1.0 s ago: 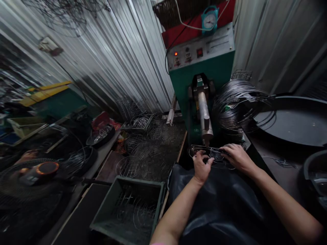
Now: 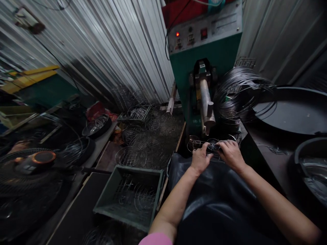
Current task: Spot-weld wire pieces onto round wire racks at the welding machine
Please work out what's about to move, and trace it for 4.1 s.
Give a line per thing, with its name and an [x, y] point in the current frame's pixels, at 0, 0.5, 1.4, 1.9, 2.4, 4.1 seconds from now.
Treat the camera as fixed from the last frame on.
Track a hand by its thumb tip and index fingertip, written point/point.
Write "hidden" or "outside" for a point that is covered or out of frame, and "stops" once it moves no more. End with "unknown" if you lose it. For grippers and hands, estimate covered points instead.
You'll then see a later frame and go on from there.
round wire rack: [208, 146] [209, 152] [207, 144] [208, 142] [210, 142] [211, 173]
left hand: [212, 155]/[209, 144] [214, 162]/[212, 150] [208, 150]/[204, 141] [208, 143]/[204, 134] [208, 144]/[205, 134] [199, 181]/[192, 174]
right hand: [217, 148]/[216, 146] [219, 153]/[216, 151] [217, 145]/[214, 144] [216, 136]/[214, 137] [216, 137]/[214, 138] [240, 183]/[234, 177]

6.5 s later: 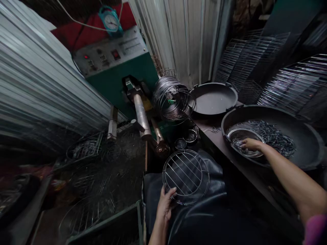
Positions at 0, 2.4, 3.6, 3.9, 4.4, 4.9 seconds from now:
round wire rack: [185, 176] [166, 168] [158, 157] [152, 147] [146, 144] [144, 144]
left hand: [174, 187]/[166, 183] [153, 186]/[142, 176] [145, 173]/[141, 171] [140, 161]/[141, 164] [135, 155]/[134, 158] [131, 153]/[130, 157]

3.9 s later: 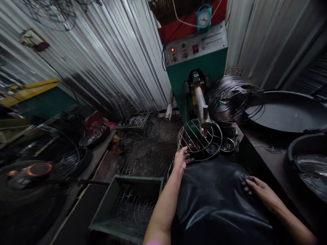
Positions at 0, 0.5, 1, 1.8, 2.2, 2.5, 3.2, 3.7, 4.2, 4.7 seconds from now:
round wire rack: [200, 140] [197, 135] [194, 134] [194, 135] [194, 135] [194, 135] [194, 136] [196, 137] [199, 136] [197, 134]
left hand: [186, 147]/[185, 150] [183, 140]/[181, 142] [181, 137]/[178, 140] [182, 137]/[179, 139] [182, 137]/[179, 140] [181, 137]/[179, 140] [182, 137]/[180, 140] [182, 140]/[181, 143] [185, 140]/[183, 142] [184, 138]/[182, 140]
right hand: [244, 178]/[244, 179] [212, 142]/[211, 142] [208, 144]/[207, 145] [208, 142]/[207, 143] [209, 142]/[207, 142] [209, 142]/[207, 142] [215, 143]/[213, 143] [229, 166]/[229, 165] [217, 145]/[217, 145] [208, 143]/[207, 144]

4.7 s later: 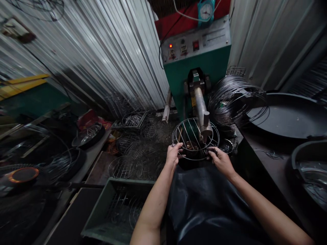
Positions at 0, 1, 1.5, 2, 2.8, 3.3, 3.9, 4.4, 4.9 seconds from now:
right hand: [208, 150]/[207, 150] [207, 148]/[205, 147] [210, 147]/[208, 147] [229, 176]/[225, 175] [210, 156]/[207, 154] [207, 151]/[205, 151] [206, 148]/[204, 149] [206, 146]/[204, 148] [230, 176]/[226, 173]

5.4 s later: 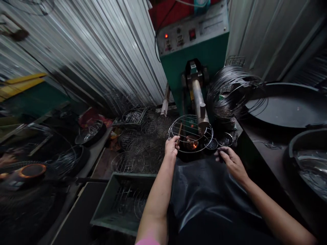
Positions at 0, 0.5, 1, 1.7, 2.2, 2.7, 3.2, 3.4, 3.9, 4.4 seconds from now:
left hand: [180, 136]/[174, 138] [183, 134]/[177, 135] [183, 132]/[177, 135] [180, 131]/[177, 133] [180, 136]/[174, 139] [184, 134]/[177, 136] [185, 134]/[179, 136] stops
right hand: [219, 152]/[217, 150] [204, 142]/[204, 142] [204, 139]/[203, 140] [229, 163]/[227, 162] [200, 147]/[197, 147] [202, 144]/[201, 145] [204, 142]/[202, 143] [205, 141]/[203, 142] [205, 140]/[203, 141] [205, 139]/[203, 139]

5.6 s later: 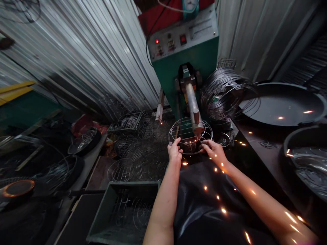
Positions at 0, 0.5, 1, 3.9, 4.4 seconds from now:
left hand: [180, 136]/[175, 142] [182, 137]/[177, 142] [182, 137]/[177, 141] [177, 158]/[176, 159] [182, 161]/[181, 160]
right hand: [203, 146]/[201, 144] [214, 136]/[215, 136] [209, 136]/[212, 130] unknown

